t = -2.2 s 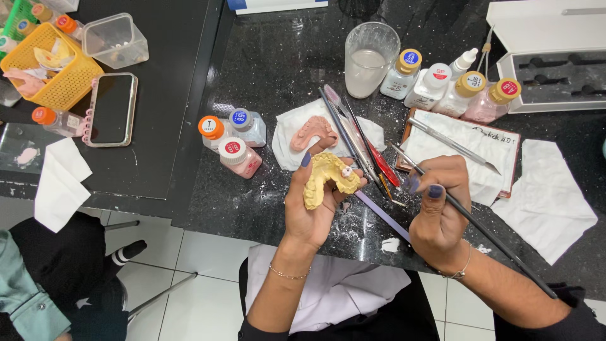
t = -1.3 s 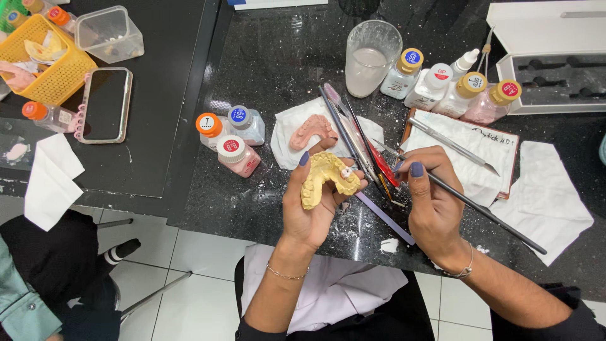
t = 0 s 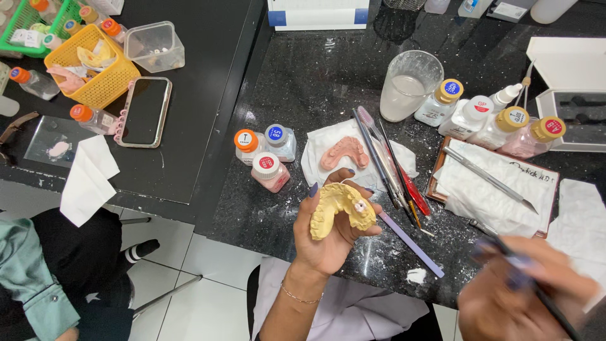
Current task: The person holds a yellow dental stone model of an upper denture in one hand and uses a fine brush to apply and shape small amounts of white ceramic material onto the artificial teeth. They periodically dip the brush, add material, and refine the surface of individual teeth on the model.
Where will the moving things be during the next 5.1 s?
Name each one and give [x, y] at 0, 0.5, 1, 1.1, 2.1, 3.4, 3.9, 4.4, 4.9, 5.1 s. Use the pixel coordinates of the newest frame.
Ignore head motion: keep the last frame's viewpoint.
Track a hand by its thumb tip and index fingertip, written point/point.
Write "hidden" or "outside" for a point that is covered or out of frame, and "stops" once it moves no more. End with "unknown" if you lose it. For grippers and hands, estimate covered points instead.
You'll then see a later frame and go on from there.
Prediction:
yellow dental stone model: [340, 204] [337, 211] [322, 223] [315, 224] [306, 220] [304, 220] [304, 221] [304, 223] [334, 230] [344, 241]
fine black-handled brush: [530, 286] [523, 273] [554, 265] [587, 256] [447, 225] [444, 197] [422, 203] [465, 195] [529, 81] [448, 76]
left hand: [310, 193]/[347, 171] [307, 198]/[345, 181] [292, 213]/[324, 192] [282, 216]/[317, 196] [274, 209]/[307, 199] [272, 210]/[306, 199] [274, 209]/[306, 199] [273, 212]/[306, 201] [304, 218]/[345, 194] [318, 234]/[363, 202]
right hand: [534, 276]/[525, 252] [489, 254]/[468, 245] [499, 224]/[495, 198] [513, 218]/[522, 195] [418, 216]/[408, 199] [417, 198]/[409, 194] [403, 205]/[398, 206] [434, 196]/[425, 199] [502, 86]/[488, 84] [438, 81]/[434, 77]

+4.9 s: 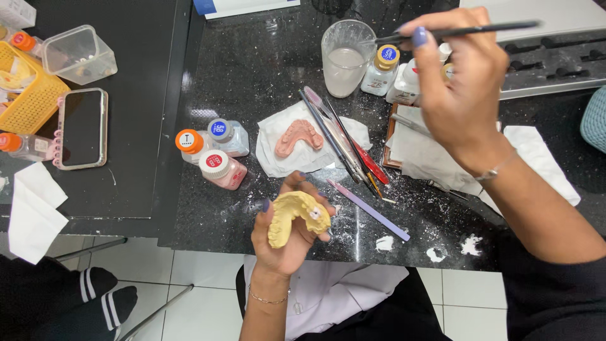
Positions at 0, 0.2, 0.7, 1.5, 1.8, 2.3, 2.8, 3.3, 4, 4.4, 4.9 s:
yellow dental stone model: [296, 211] [308, 220] [285, 222] [279, 227] [281, 225] [279, 214] [276, 210] [280, 209] [284, 206] [284, 203] [280, 202]
fine black-handled brush: [450, 32] [378, 38] [515, 192] [541, 250] [547, 247] [496, 262] [396, 229] [414, 204] [386, 99] [433, 244] [417, 254]
lavender spatula with pink tip: [369, 210] [369, 210] [369, 210] [369, 210] [369, 210] [369, 210] [365, 209] [382, 175] [347, 27] [373, 212] [374, 230]
left hand: [263, 205]/[303, 174] [278, 218]/[323, 179] [251, 216]/[296, 187] [241, 220]/[288, 194] [243, 217]/[289, 188] [244, 208]/[283, 179] [242, 205]/[278, 179] [245, 204]/[283, 177] [250, 199]/[287, 174] stops
right hand: [427, 41]/[415, 40] [370, 45]/[366, 41] [518, 192]/[505, 181] [543, 252]/[532, 248] [532, 251]/[532, 247] [476, 237]/[491, 220] [375, 234]/[375, 220] [407, 213]/[394, 192] [378, 55]/[367, 51] [412, 234]/[415, 241] [398, 246]/[409, 259]

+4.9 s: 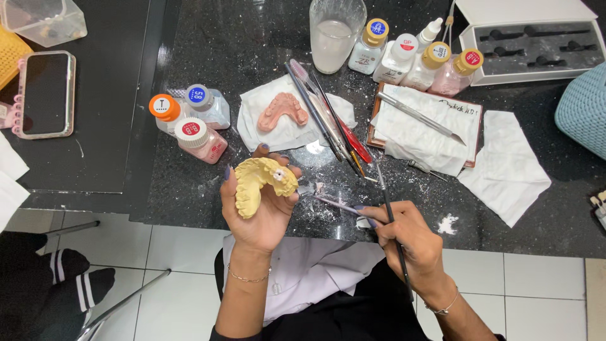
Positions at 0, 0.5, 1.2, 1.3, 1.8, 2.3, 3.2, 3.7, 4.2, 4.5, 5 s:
yellow dental stone model: [260, 178] [260, 180] [259, 180] [259, 180] [259, 180] [258, 181] [311, 119] [309, 126] [308, 126] [308, 124] [310, 121]
fine black-handled brush: [394, 231] [396, 228] [397, 226] [395, 227] [378, 236] [386, 235] [393, 237] [397, 235] [392, 237] [385, 237] [391, 232]
left hand: [226, 171]/[264, 150] [225, 172]/[264, 150] [223, 173]/[262, 151] [224, 173]/[262, 151] [224, 172]/[262, 151] [223, 172]/[262, 151] [291, 104]/[319, 94] [298, 116]/[320, 103] [295, 116]/[318, 100] [295, 114]/[319, 98] [298, 110]/[321, 97]
right hand: [376, 224]/[386, 236] [378, 221]/[387, 234] [382, 223]/[387, 232] [383, 226]/[386, 234] [368, 247]/[377, 243] [374, 232]/[384, 246] stops

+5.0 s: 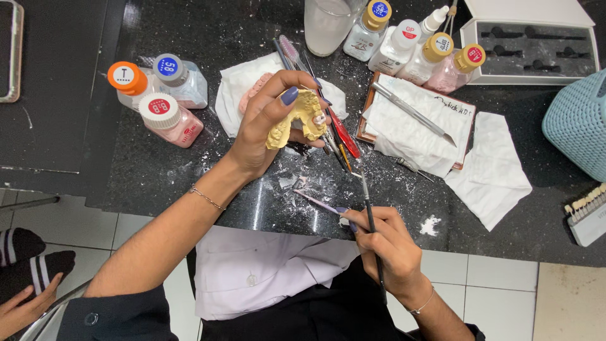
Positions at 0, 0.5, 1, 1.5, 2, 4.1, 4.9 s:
yellow dental stone model: [298, 112] [297, 111] [298, 111] [299, 112] [299, 112] [305, 120] [297, 131]
fine black-handled brush: [373, 233] [382, 230] [380, 227] [376, 225] [383, 227] hidden [548, 199]
lavender spatula with pink tip: [336, 211] [342, 202] [344, 201] [342, 199] [346, 201] [355, 182] [355, 182]
left hand: [285, 99]/[312, 85] [285, 99]/[312, 83] [289, 100]/[314, 84] [290, 100]/[314, 83] [290, 98]/[314, 84] [295, 102]/[320, 95] [285, 114]/[308, 104]
right hand: [355, 228]/[365, 238] [359, 222]/[370, 235] [361, 220]/[368, 233] [361, 225]/[366, 231] [363, 219]/[372, 233] outside [531, 186]/[537, 184]

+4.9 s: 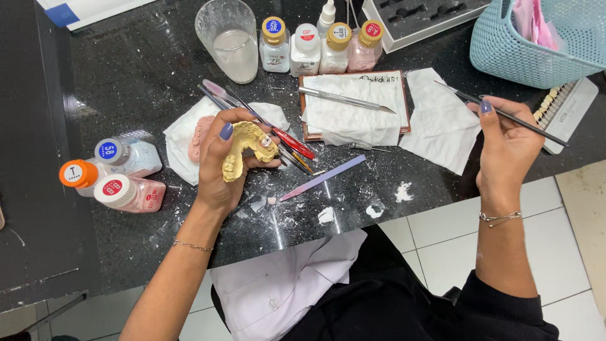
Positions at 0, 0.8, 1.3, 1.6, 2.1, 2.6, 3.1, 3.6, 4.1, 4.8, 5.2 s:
yellow dental stone model: [246, 144] [244, 128] [236, 119] [236, 120] [236, 122] [236, 120] [235, 121] [242, 137] [231, 137] [236, 136] [237, 136]
fine black-handled brush: [502, 114] [426, 153] [320, 119] [319, 122] [318, 123] [322, 119] [361, 135] [359, 139] [371, 125] [332, 134] [331, 133]
left hand: [225, 133]/[248, 116] [222, 118]/[249, 102] [210, 107]/[242, 93] [212, 110]/[244, 96] [211, 111]/[244, 98] [215, 110]/[245, 93] [213, 112]/[246, 92] [216, 118]/[262, 105] [197, 111]/[260, 108] [206, 112]/[259, 104] [208, 112]/[260, 104]
right hand: [482, 108]/[488, 104] [412, 158]/[385, 153] [301, 137]/[299, 151] [298, 144]/[298, 156] [296, 145]/[296, 158] [298, 142]/[299, 154] [344, 138]/[331, 139] [326, 137]/[325, 130] [317, 156]/[314, 162] [292, 167]/[290, 169] [292, 168]/[291, 171]

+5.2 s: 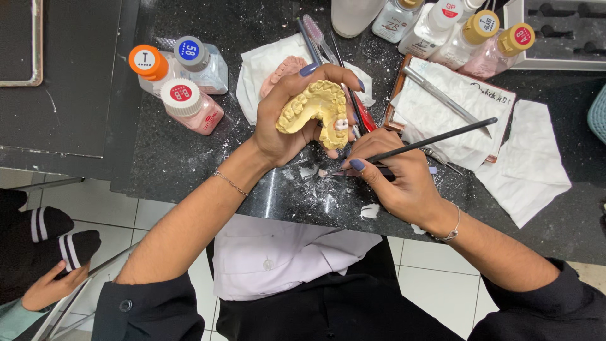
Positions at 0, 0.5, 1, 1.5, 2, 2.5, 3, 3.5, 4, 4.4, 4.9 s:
yellow dental stone model: [317, 109] [321, 113] [331, 121] [327, 128] [330, 161] [329, 160] [328, 161] [328, 160] [327, 161] [331, 152] [326, 141]
fine black-handled brush: [414, 146] [474, 159] [480, 158] [474, 155] [468, 163] [467, 165] [468, 169] [466, 165] [465, 168] [465, 173] [456, 182]
left hand: [303, 71]/[355, 84] [312, 78]/[359, 90] [323, 103]/[357, 96] [313, 88]/[353, 117] [333, 124]/[355, 150] [333, 125]/[354, 150] [333, 127]/[354, 154] [331, 125]/[352, 152] [329, 127]/[350, 154] [327, 117]/[353, 144] [312, 113]/[340, 132]
right hand: [355, 164]/[351, 166] [421, 151]/[405, 144] [431, 140]/[425, 129] [420, 155]/[409, 145] [402, 175]/[396, 172] [398, 178]/[388, 173] [396, 179]/[387, 176] [397, 177]/[388, 176] [393, 178]/[385, 177] [402, 171]/[392, 166] [397, 176]/[383, 169]

